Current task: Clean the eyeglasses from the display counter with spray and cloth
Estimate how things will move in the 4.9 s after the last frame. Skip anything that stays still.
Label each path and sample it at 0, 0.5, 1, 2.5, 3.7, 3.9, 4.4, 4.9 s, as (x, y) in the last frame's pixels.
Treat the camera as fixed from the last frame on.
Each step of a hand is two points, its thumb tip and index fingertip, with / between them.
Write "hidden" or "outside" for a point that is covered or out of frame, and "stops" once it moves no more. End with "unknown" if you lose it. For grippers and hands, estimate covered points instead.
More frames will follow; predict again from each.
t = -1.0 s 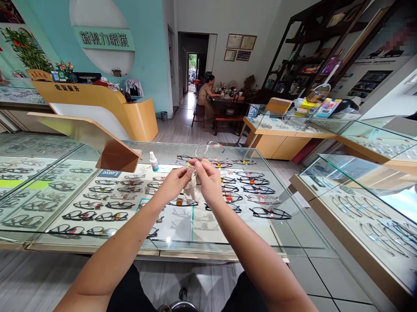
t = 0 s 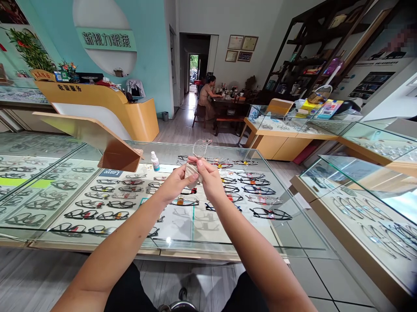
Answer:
thin-rimmed eyeglasses: (197, 157) (198, 156) (193, 158) (195, 159) (196, 158) (202, 156) (188, 161) (183, 163)
beige cleaning cloth: (191, 175) (191, 175) (190, 176) (192, 177) (189, 178) (192, 177) (187, 166) (186, 169)
left hand: (202, 177)/(196, 174) (199, 173)/(194, 177) (196, 167)/(192, 173) (198, 170)/(199, 172) (191, 164)/(192, 171) (189, 162)/(194, 173) (176, 154)/(185, 162) (188, 165)/(187, 168)
right hand: (197, 160)/(186, 160) (199, 160)/(188, 161) (196, 162)/(182, 171) (195, 163)/(185, 173) (192, 163)/(180, 164) (199, 158)/(188, 161) (189, 167)/(182, 177) (190, 168)/(188, 181)

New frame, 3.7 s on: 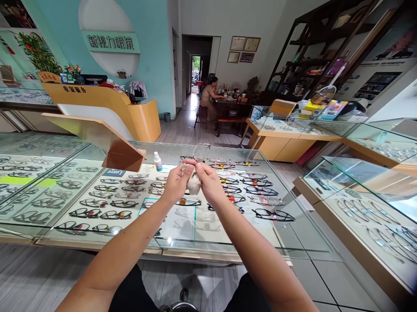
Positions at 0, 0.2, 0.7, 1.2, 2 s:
thin-rimmed eyeglasses: (199, 159) (205, 156) (192, 162) (186, 163) (186, 164)
beige cleaning cloth: (192, 179) (195, 177) (190, 166) (189, 169) (189, 171)
left hand: (194, 165)/(195, 171) (192, 162)/(197, 173) (180, 155)/(188, 162) (191, 165)/(190, 168) (183, 156)/(185, 166)
right hand: (195, 164)/(184, 164) (202, 159)/(191, 161) (193, 167)/(186, 177) (193, 168)/(191, 181) (190, 168)/(188, 184)

